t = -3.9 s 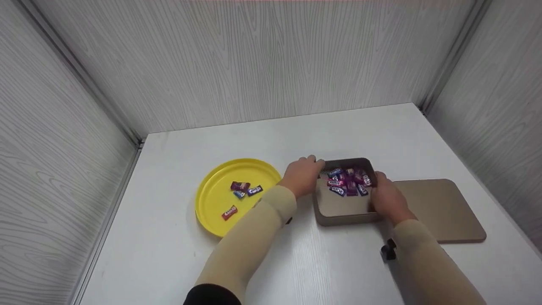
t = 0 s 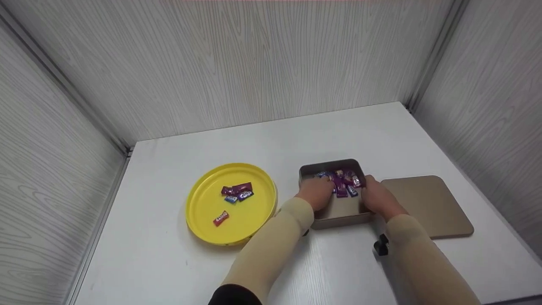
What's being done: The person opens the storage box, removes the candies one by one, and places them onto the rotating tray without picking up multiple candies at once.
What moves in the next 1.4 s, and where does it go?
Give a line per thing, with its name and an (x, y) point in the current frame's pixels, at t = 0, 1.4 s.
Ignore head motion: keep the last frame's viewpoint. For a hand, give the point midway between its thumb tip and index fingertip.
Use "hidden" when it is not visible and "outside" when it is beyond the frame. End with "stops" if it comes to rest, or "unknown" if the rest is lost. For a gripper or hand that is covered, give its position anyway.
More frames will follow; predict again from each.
left hand: (324, 186) (310, 180)

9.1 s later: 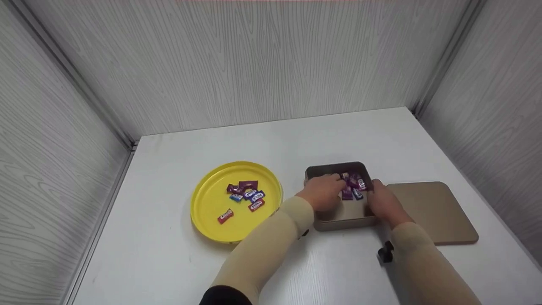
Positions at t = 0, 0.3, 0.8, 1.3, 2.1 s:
purple wrapped candy: (347, 193) (347, 193) (348, 198) (349, 204) (344, 204)
left hand: (336, 189) (341, 191) (347, 193) (342, 195) (338, 194)

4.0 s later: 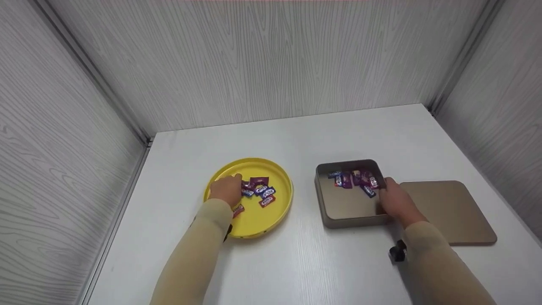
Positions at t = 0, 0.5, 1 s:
left hand: (236, 180) (257, 175) (307, 171)

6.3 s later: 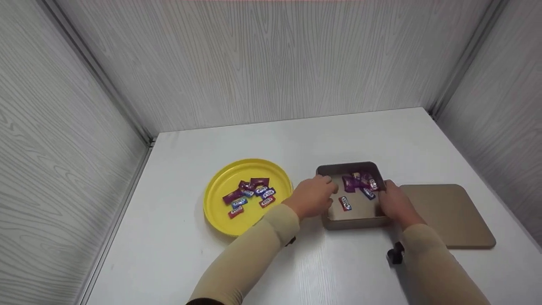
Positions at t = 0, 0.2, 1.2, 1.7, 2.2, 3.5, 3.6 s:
red, blue and white wrapped candy: (345, 203) (345, 203) (349, 211) (349, 213) hidden (249, 205) (249, 205)
left hand: (329, 192) (336, 195) (341, 204) (342, 203) (342, 194) (245, 197) (244, 197)

